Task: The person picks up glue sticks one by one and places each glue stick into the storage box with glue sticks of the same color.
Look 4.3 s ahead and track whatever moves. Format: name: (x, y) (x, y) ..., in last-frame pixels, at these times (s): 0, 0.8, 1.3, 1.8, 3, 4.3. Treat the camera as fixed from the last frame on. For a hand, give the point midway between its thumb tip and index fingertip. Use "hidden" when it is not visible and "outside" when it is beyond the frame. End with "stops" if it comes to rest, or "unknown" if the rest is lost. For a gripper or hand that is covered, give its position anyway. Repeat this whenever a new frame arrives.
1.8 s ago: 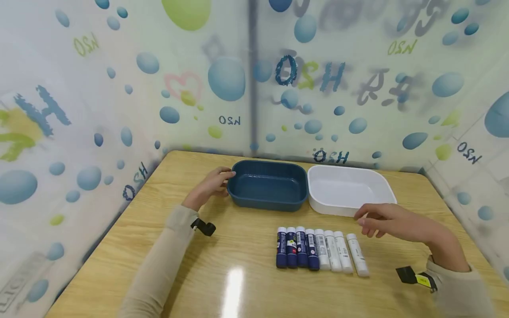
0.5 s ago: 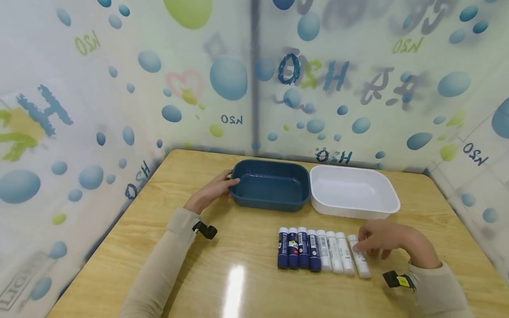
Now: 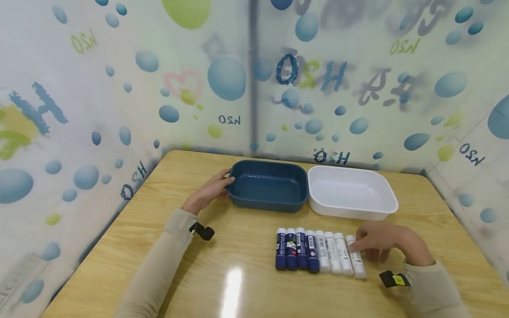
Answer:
white glue stick: (356, 257) (361, 256) (368, 250) (373, 232) (380, 207) (381, 189)
right hand: (353, 250) (351, 249) (356, 241) (360, 225) (373, 196) (375, 186)

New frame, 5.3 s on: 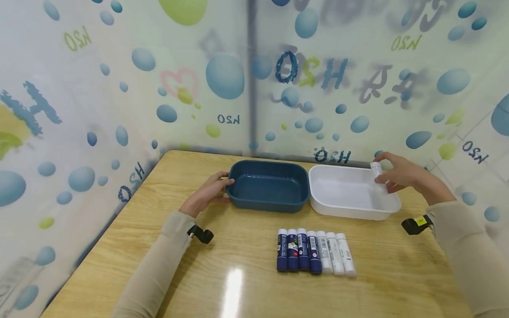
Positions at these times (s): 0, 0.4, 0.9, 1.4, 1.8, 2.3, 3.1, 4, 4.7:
white glue stick: (379, 177) (380, 178) (380, 184) (377, 193) (375, 195) (374, 197) stops
right hand: (372, 171) (371, 174) (368, 180) (365, 188) (363, 190) (363, 193) (368, 190) (348, 196) (336, 226)

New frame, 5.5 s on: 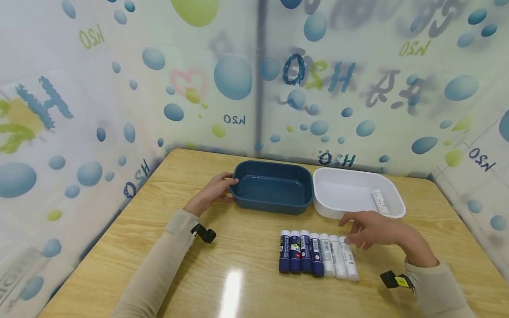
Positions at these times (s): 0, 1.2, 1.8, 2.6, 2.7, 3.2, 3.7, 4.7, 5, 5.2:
white glue stick: (349, 259) (350, 259) (354, 256) (354, 254) (354, 254) (355, 251) (353, 246) (352, 240) (351, 236) (352, 233)
right hand: (338, 236) (339, 248) (342, 246) (343, 249) (343, 248) (342, 246) (340, 242) (337, 235) (337, 231) (337, 228)

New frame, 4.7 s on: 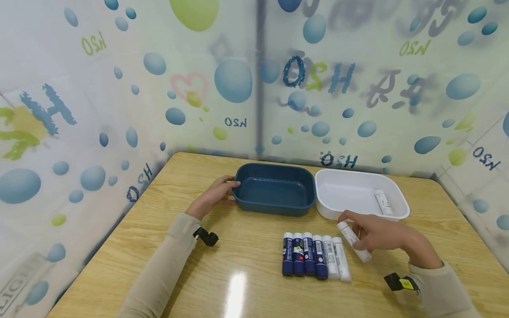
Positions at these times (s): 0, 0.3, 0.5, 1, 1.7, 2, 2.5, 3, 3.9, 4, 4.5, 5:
white glue stick: (355, 242) (354, 238) (355, 235) (360, 222) (366, 193) (370, 185) (376, 180) (374, 185) (370, 196) (370, 197) (373, 200) (375, 203)
right hand: (339, 236) (340, 232) (340, 229) (346, 215) (352, 186) (357, 180) (365, 176) (363, 181) (362, 191) (362, 191) (365, 192) (365, 196)

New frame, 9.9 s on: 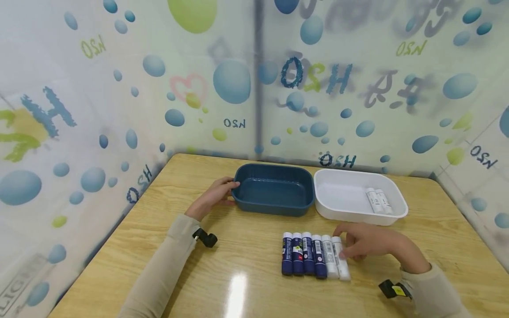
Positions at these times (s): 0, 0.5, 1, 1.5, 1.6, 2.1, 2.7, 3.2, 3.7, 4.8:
white glue stick: (341, 259) (341, 260) (342, 261) (343, 261) (344, 259) (347, 251) (346, 244) (345, 242) (344, 241) (342, 238)
right hand: (332, 249) (331, 251) (330, 252) (334, 254) (334, 253) (337, 247) (336, 237) (333, 236) (333, 235) (331, 231)

